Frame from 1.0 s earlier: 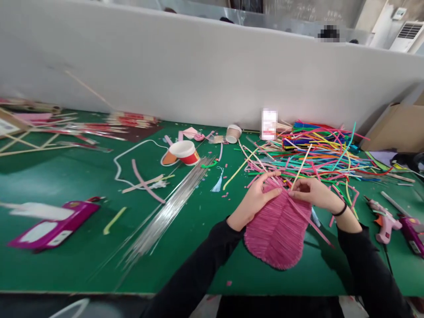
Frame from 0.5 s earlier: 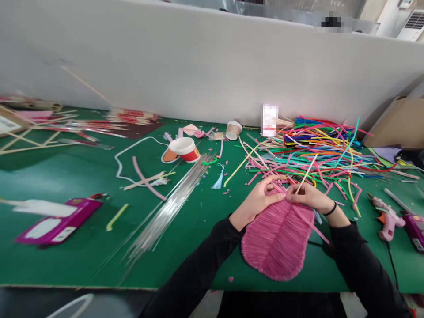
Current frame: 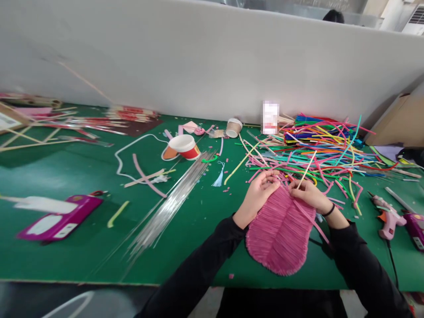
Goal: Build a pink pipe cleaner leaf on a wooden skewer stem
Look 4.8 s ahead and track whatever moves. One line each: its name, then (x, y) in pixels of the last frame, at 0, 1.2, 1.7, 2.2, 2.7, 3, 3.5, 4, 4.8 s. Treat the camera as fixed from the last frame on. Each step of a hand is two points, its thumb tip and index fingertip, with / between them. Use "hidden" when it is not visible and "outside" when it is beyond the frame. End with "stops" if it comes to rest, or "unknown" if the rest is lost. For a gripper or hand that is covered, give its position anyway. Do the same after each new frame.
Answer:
pink pipe cleaner leaf on wooden skewer: (280, 231) (281, 231) (280, 235) (278, 235) (273, 237) (272, 238) (272, 230) (284, 221) (283, 219)
left hand: (281, 183)/(279, 174) (281, 197)/(292, 187) (288, 191)/(281, 171) (285, 190)/(279, 173) (288, 199)/(284, 179) (287, 201)/(283, 176) (285, 192)/(270, 165) (279, 191)/(280, 168) (283, 196)/(280, 166)
right hand: (289, 193)/(288, 194) (287, 190)/(288, 192) (286, 194)/(287, 194) (282, 194)/(285, 195) (287, 204)/(290, 202) (285, 200)/(285, 197) (298, 199)/(302, 192) (331, 194)/(328, 190) (304, 220)/(295, 215)

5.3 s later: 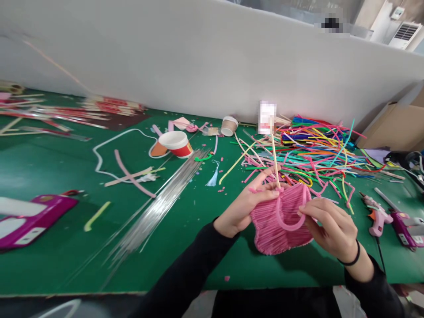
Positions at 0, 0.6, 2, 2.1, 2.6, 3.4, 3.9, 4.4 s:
pink pipe cleaner leaf on wooden skewer: (282, 219) (284, 219) (291, 221) (293, 221) (290, 220) (292, 210) (290, 217) (287, 217)
left hand: (284, 193)/(279, 166) (284, 195)/(283, 170) (289, 202)/(287, 182) (289, 202)/(288, 182) (286, 196)/(283, 181) (277, 179)/(275, 177) (287, 189)/(282, 180) (283, 187)/(276, 169)
right hand: (304, 217)/(294, 211) (312, 199)/(300, 193) (305, 166)/(306, 175) (297, 167)/(298, 177) (326, 162)/(323, 169) (300, 179)/(302, 183) (290, 187)/(292, 183) (290, 184)/(296, 192)

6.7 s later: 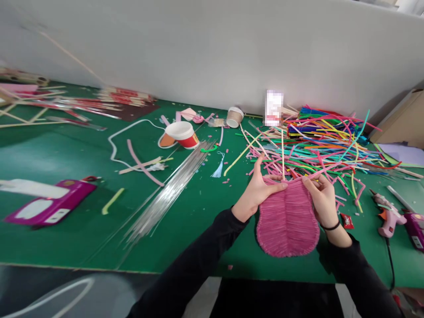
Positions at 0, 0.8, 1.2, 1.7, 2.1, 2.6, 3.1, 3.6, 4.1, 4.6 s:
pink pipe cleaner leaf on wooden skewer: (288, 217) (283, 217) (283, 217) (284, 217) (284, 218) (284, 220) (287, 220) (289, 219) (283, 224) (285, 234)
left hand: (290, 185)/(265, 156) (286, 181)/(261, 152) (287, 181)/(263, 153) (288, 181)/(266, 153) (287, 182)/(267, 154) (289, 183)/(270, 154) (288, 181)/(275, 155) (284, 179)/(277, 164) (287, 185)/(281, 168) (291, 189)/(288, 173)
right hand: (303, 176)/(307, 181) (301, 178)/(299, 181) (306, 183)/(299, 181) (303, 176)/(302, 184) (302, 175)/(302, 187) (300, 175)/(305, 191) (294, 181)/(292, 184) (299, 182)/(298, 182) (290, 190)/(291, 188) (290, 196)/(293, 197)

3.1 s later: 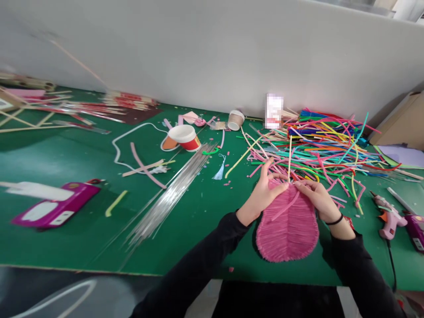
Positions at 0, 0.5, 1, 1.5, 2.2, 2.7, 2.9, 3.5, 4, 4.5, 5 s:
pink pipe cleaner leaf on wooden skewer: (288, 222) (290, 220) (284, 226) (285, 236) (279, 174) (286, 162) (278, 158) (276, 160) (280, 159) (281, 157) (279, 155)
left hand: (289, 183)/(276, 157) (285, 180)/(278, 166) (288, 187)/(281, 170) (292, 191)/(288, 175) (248, 155)/(265, 157) (290, 178)/(288, 172) (284, 176)/(280, 169) (284, 176)/(278, 169) (288, 181)/(281, 169) (288, 183)/(280, 171) (285, 179)/(278, 171)
right hand: (295, 183)/(292, 186) (300, 184)/(298, 184) (290, 191)/(292, 190) (291, 198)/(294, 199) (310, 176)/(310, 178) (288, 189)/(293, 181) (299, 181)/(297, 176) (295, 185)/(295, 183) (290, 187)/(289, 183) stops

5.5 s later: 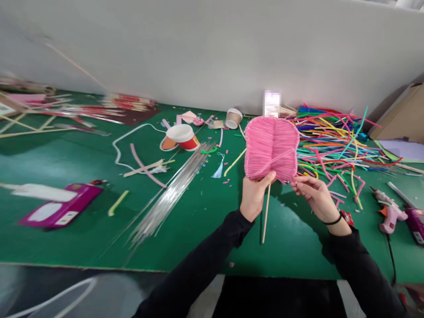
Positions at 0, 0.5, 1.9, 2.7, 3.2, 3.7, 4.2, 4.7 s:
pink pipe cleaner leaf on wooden skewer: (272, 150) (272, 150) (279, 153) (280, 151) (283, 152) (278, 155) (286, 156) (295, 159)
left hand: (278, 172)/(271, 168) (278, 172)/(272, 168) (281, 175)/(275, 168) (282, 177)/(277, 172) (286, 181)/(281, 176) (283, 176)/(277, 170) (287, 181)/(282, 175) (286, 178)/(284, 172)
right hand: (296, 185)/(293, 180) (298, 184)/(297, 182) (295, 190)/(293, 190) (295, 187)/(295, 190) (293, 184)/(295, 190) (294, 183)/(295, 189) (292, 182)/(291, 182) (300, 179)/(299, 180)

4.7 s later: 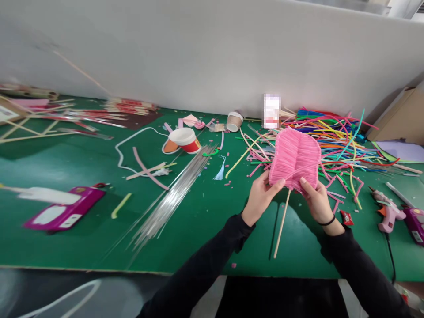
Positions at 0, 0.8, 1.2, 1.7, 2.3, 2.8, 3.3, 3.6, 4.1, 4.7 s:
pink pipe cleaner leaf on wooden skewer: (295, 160) (295, 164) (275, 176) (259, 167) (248, 159) (249, 161) (248, 162) (245, 157) (251, 150) (250, 146)
scissors with red and yellow handles: hidden hidden hidden (310, 177) (314, 158) (310, 169) (298, 168) (309, 159) (315, 163) (316, 168)
left hand: (286, 179)/(285, 173) (279, 176)/(277, 166) (267, 168)/(273, 169) (248, 158)/(256, 154) (239, 154)/(246, 151) (240, 154)/(247, 150) (239, 154)/(244, 153) (238, 153)/(246, 150) (250, 157)/(219, 140) (260, 164)/(248, 147)
right hand: (301, 179)/(299, 180) (314, 173)/(306, 186) (318, 171)/(302, 187) (309, 174)/(309, 170) (315, 166)/(313, 162) (299, 185)/(306, 165) (306, 159)/(301, 157) (314, 150)/(310, 147) (311, 165)/(316, 158) (313, 171)/(316, 157)

